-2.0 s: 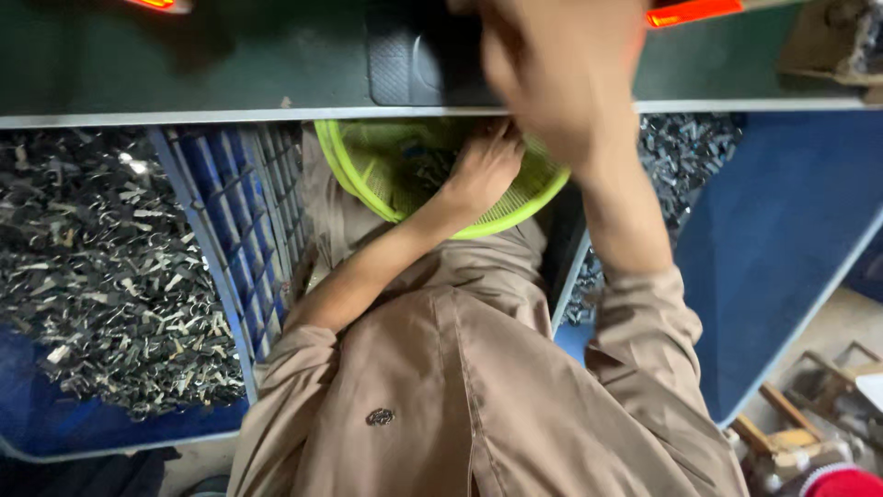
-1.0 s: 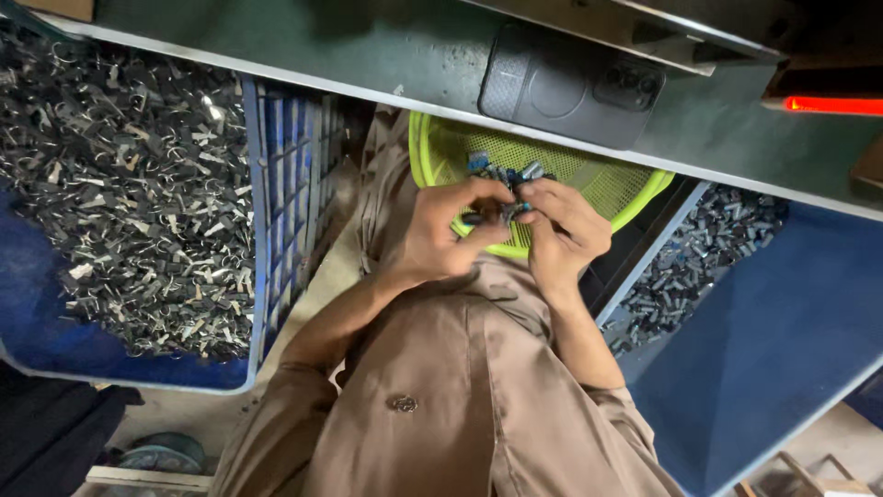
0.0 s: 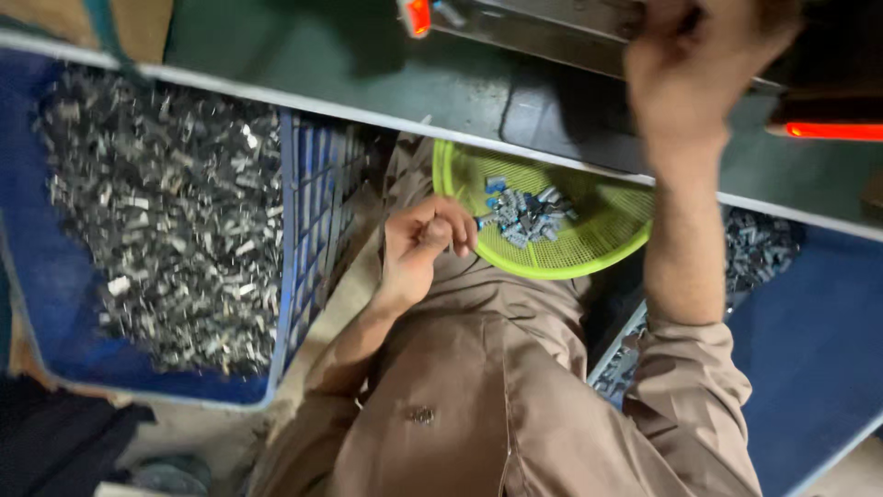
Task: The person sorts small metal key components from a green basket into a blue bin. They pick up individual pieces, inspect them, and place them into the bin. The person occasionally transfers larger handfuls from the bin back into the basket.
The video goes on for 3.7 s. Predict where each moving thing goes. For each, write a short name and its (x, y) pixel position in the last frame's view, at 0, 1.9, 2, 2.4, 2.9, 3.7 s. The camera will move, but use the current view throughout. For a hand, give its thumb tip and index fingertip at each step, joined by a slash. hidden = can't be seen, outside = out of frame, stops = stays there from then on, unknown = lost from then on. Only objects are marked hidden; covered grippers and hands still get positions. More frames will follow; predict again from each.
small grey cylinder with blue cap: hidden hidden (579, 226) (559, 223) (567, 225) hidden
left hand: (438, 226)/(461, 234) (568, 208)/(564, 206) (560, 221)/(561, 216) (541, 235)/(537, 221) (521, 249)/(531, 245) (498, 219)/(504, 234)

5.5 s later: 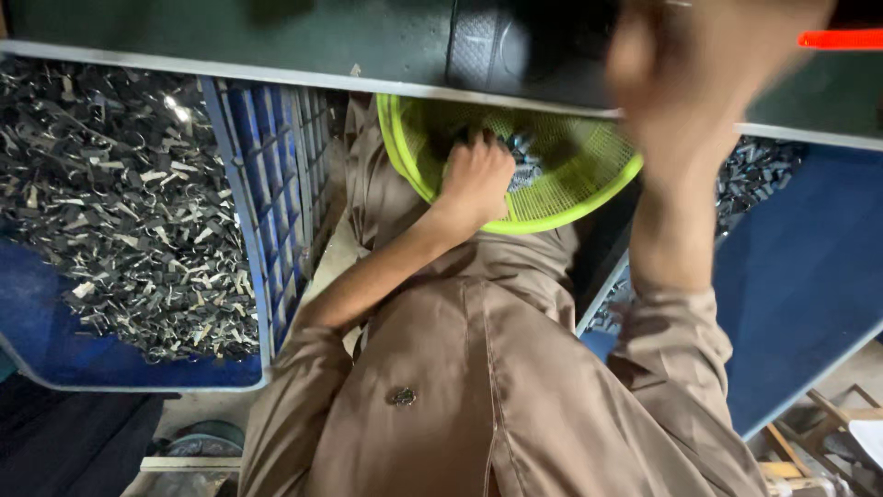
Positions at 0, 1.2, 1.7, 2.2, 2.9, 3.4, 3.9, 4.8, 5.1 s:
small grey cylinder with blue cap: hidden (527, 178) outside hidden hidden hidden hidden hidden hidden
small grey cylinder with blue cap: hidden hidden hidden hidden hidden hidden hidden (558, 168) (648, 83)
left hand: (499, 180)/(495, 159) (502, 190)/(500, 178) (464, 185)/(466, 184) (467, 178)/(472, 193) (469, 213)/(469, 197) (494, 198)/(488, 183) (517, 163)/(516, 157) (490, 212)/(487, 195) (460, 180)/(470, 175)
right hand: (641, 14)/outside (525, 174)/(562, 166) outside (628, 40)/outside (523, 152)/(552, 147) unknown

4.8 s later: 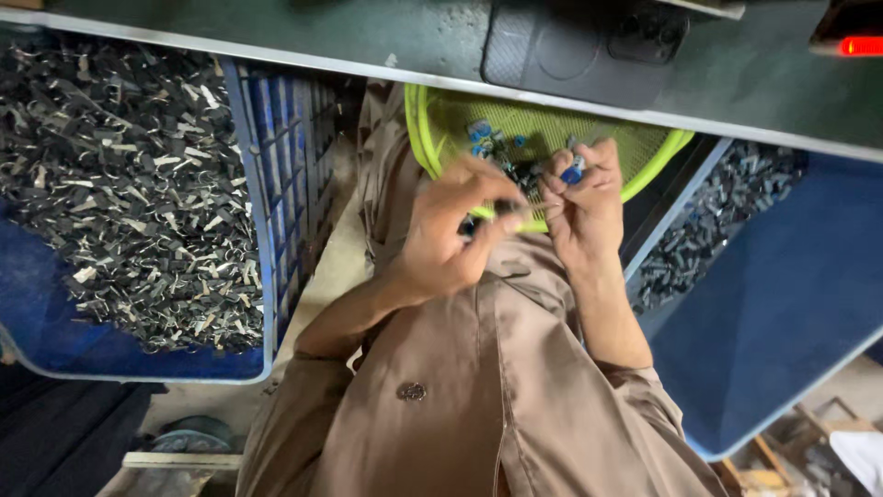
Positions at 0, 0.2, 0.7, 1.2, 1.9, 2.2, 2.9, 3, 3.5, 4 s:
small grey cylinder with blue cap: (573, 171) (675, 89) hidden hidden hidden hidden hidden hidden hidden hidden
small grey cylinder with blue cap: hidden hidden hidden hidden (537, 167) (566, 139) hidden hidden hidden hidden
left hand: (512, 210)/(510, 193) (481, 177)/(489, 174) (471, 184)/(489, 203) (462, 175)/(475, 194) (514, 169)/(510, 153) (423, 185)/(431, 174) (474, 175)/(474, 176) (472, 170)/(470, 171) (489, 162)/(491, 135) (537, 188)/(527, 169)
right hand: (564, 169)/(593, 151) (678, 81)/(719, 71) unknown

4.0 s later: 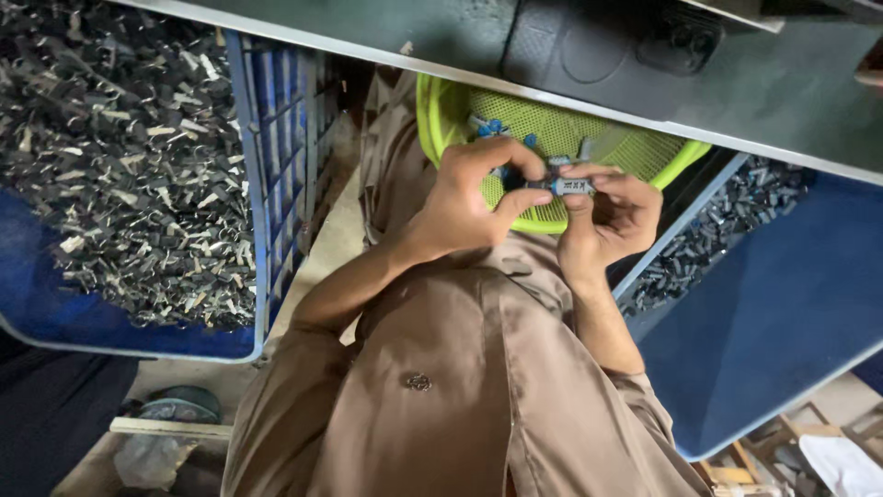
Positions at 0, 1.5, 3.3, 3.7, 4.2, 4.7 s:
small grey cylinder with blue cap: hidden hidden (627, 38) (628, 212) (597, 220) (583, 219)
left hand: (546, 191)/(537, 171) (451, 178)/(475, 193) (535, 199)/(539, 182) (523, 203)/(534, 193) (594, 233)/(611, 216) (583, 235)/(594, 210)
right hand: (573, 190)/(606, 184) (681, 66)/(759, 22) (698, 21)/(761, 38) (625, 218)/(662, 198) (589, 221)/(610, 210) (583, 212)/(591, 204)

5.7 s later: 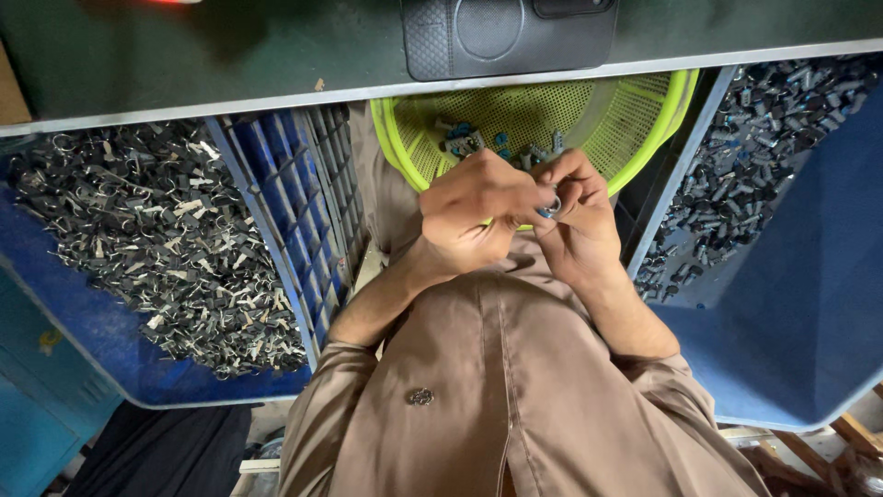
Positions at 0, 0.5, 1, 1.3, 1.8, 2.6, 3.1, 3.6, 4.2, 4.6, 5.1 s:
left hand: (541, 200)/(542, 196) (554, 196)/(546, 182) (540, 210)/(551, 184) (544, 216)/(547, 174) (543, 215)/(542, 192) (470, 181)/(476, 157) (530, 158)/(541, 141) (511, 159)/(515, 150) (525, 184)/(530, 168) (455, 149)/(469, 115) (469, 177)/(481, 168)
right hand: (559, 200)/(556, 179) (530, 209)/(527, 171) (540, 207)/(532, 176) (548, 204)/(557, 175) (553, 199)/(563, 199) (614, 6)/(601, 11) unknown

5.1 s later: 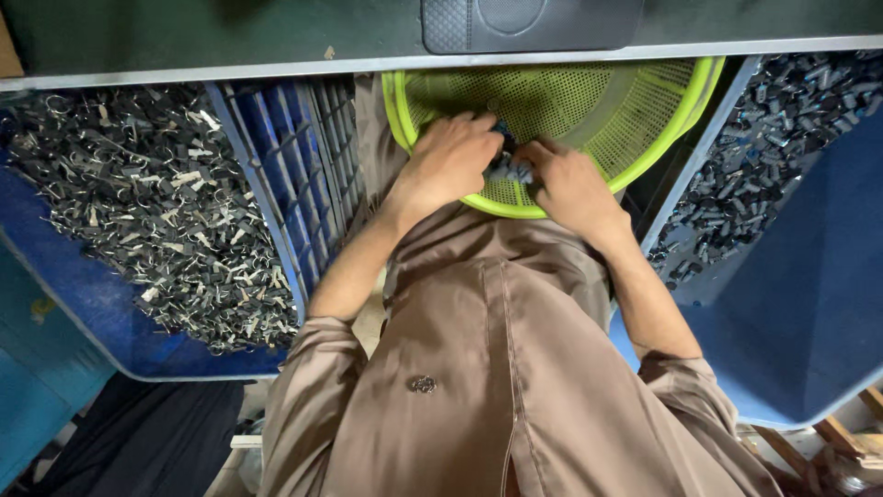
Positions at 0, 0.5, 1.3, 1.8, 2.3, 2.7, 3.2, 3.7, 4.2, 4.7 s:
green mesh basket: (549, 105) (549, 105) (549, 105) (549, 105) (549, 105) (549, 105) (549, 105) (521, 95) (596, 212) (739, 136)
handful of grey metal components: (512, 164) (493, 173) (568, 162) (515, 158) (600, 146) (565, 175) (872, 115) hidden hidden hidden
left hand: (474, 161)/(487, 153) (476, 185)/(465, 166) (475, 151)/(488, 131) (473, 144)/(481, 135) (496, 143)/(480, 143) (583, 181)/(604, 140) (412, 144)/(370, 121) (421, 148)/(385, 62) (447, 262)/(442, 165) (721, 205)/(836, 189)
right hand: (536, 180)/(518, 157) (480, 193)/(498, 160) (577, 127)/(560, 135) (503, 166)/(511, 152) (622, 123)/(593, 132) (595, 145)/(579, 128) outside unknown

